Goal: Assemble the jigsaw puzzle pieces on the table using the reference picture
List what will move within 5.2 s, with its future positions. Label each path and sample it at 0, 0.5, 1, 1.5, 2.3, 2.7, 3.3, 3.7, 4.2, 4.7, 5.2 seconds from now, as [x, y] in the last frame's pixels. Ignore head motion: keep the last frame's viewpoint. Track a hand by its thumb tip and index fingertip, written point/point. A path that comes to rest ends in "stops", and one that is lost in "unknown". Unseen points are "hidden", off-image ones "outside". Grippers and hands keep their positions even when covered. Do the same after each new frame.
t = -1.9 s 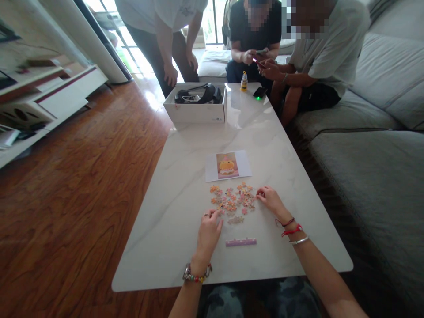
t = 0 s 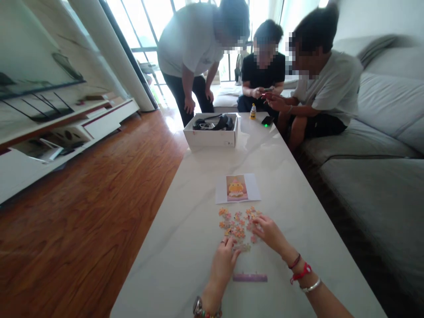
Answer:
joined beige puzzle section: [244, 248] [244, 248] [244, 248] [244, 248] [244, 248] [244, 248] [251, 255] [250, 257] [249, 258] [242, 256] [242, 256]
left hand: [238, 249]/[237, 244] [243, 230]/[244, 230] [243, 222]/[245, 221] [242, 241]/[244, 236] [245, 255]/[248, 246] [246, 256]/[248, 253] [246, 260]/[248, 253] [246, 260]/[248, 254] [246, 259]/[249, 254] [244, 257]/[247, 244] [231, 210]/[233, 204]
right hand: [253, 228]/[252, 225] [243, 230]/[242, 228] [249, 225]/[247, 220] [254, 241]/[253, 239] [259, 250]/[256, 248] [260, 254]/[257, 251] [260, 253]/[259, 251] [256, 261]/[257, 258] [256, 259]/[252, 253] [254, 257]/[248, 246] [254, 207]/[250, 205]

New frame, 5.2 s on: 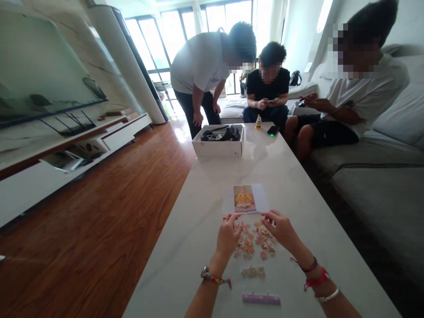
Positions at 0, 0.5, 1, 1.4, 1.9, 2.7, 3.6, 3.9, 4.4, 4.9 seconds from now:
joined beige puzzle section: [253, 273] [253, 273] [253, 273] [253, 273] [259, 268] [256, 264] [252, 258] [256, 255] [256, 256] [254, 250]
left hand: [240, 222]/[242, 216] [244, 225]/[247, 218] [244, 229]/[247, 224] [243, 248]/[248, 241] [251, 283]/[255, 273] [248, 275]/[250, 272] [248, 265]/[249, 256] [254, 258]/[254, 257] stops
right hand: [264, 220]/[260, 217] [264, 225]/[260, 222] [264, 227]/[260, 224] [267, 238]/[262, 236] [270, 277]/[265, 267] [268, 264]/[264, 261] [257, 263]/[255, 259] [261, 260]/[257, 255] [265, 264]/[259, 250] [263, 259]/[259, 250]

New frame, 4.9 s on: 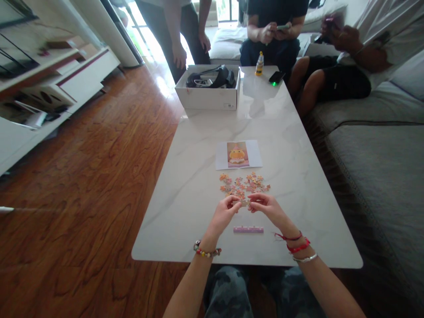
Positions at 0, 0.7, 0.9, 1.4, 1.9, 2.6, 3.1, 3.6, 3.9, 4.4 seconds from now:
joined beige puzzle section: [245, 202] [243, 207] [244, 208] [244, 206] [246, 202] [246, 208] [247, 211] [244, 209] stops
right hand: [252, 209]/[249, 202] [248, 208]/[246, 204] [248, 206]/[247, 204] [251, 203]/[248, 202] [253, 202]/[250, 200] [250, 208]/[250, 207] [248, 209]/[252, 205] [245, 210]/[246, 207] [243, 213]/[245, 208] [248, 214]/[248, 205]

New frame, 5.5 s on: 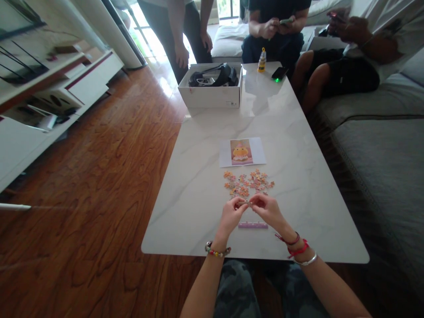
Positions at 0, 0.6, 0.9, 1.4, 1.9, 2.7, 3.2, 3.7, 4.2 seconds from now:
joined beige puzzle section: [249, 204] [246, 209] [246, 211] [245, 207] [218, 208] [245, 201] [246, 192] stops
single beige puzzle piece: hidden [259, 201] [262, 202] [267, 205] [272, 208] [250, 207] stops
left hand: [251, 206]/[247, 206] [249, 211]/[248, 208] [254, 213]/[253, 206] [246, 208]/[244, 208] [218, 204]/[216, 204] [245, 207]/[245, 199] [243, 195]/[242, 192] [243, 194]/[240, 188] [243, 195]/[239, 189]
right hand: [251, 206]/[251, 203] [261, 204]/[258, 203] [251, 210]/[253, 212] [245, 207]/[249, 213] [268, 203]/[270, 209] [254, 205]/[253, 201] [254, 191]/[251, 187] [249, 193]/[248, 191] [248, 196]/[249, 194]

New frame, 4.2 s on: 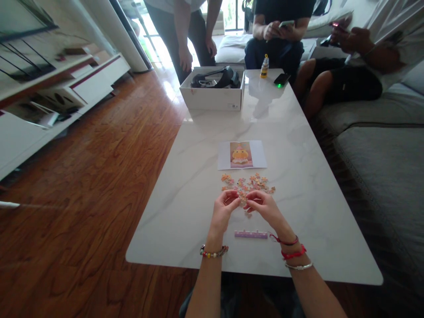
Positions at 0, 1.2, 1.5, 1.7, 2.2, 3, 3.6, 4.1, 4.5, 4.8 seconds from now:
single beige puzzle piece: [248, 215] [248, 215] [248, 215] [248, 215] [248, 215] [248, 215] [241, 219] [238, 221] stops
left hand: [241, 200]/[237, 194] [242, 199]/[243, 194] [242, 200]/[240, 196] [239, 201]/[239, 196] [236, 208]/[240, 201] [233, 209]/[237, 209] [236, 205]/[239, 204] [235, 213]/[238, 213] [237, 209]/[240, 209] [237, 209]/[239, 207]
right hand: [247, 202]/[247, 200] [248, 200]/[248, 199] [248, 200]/[249, 198] [248, 200]/[249, 198] [254, 205]/[252, 205] [253, 206]/[250, 205] [246, 219]/[241, 219] [245, 219]/[242, 220] [245, 217]/[242, 215] [243, 218]/[239, 216]

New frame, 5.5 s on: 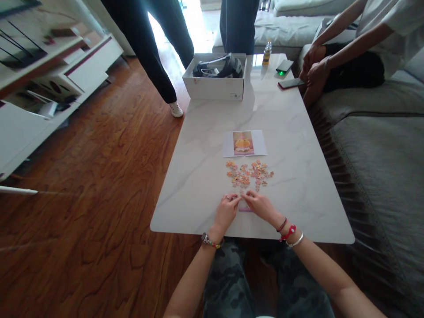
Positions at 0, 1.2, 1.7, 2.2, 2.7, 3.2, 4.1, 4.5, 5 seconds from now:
left hand: [238, 204]/[243, 198] [234, 192]/[238, 188] [240, 166]/[240, 160] [243, 165]/[245, 164] [244, 167]/[246, 166] [242, 168]/[244, 167] [236, 196]/[238, 196] [235, 197]/[239, 195] [240, 198]/[238, 194]
right hand: [246, 202]/[241, 199] [242, 192]/[239, 193] [249, 164]/[247, 165] [247, 164]/[246, 166] [247, 166]/[246, 167] [247, 166]/[246, 168] [249, 198]/[244, 193] [247, 198]/[245, 198] [251, 194]/[249, 196]

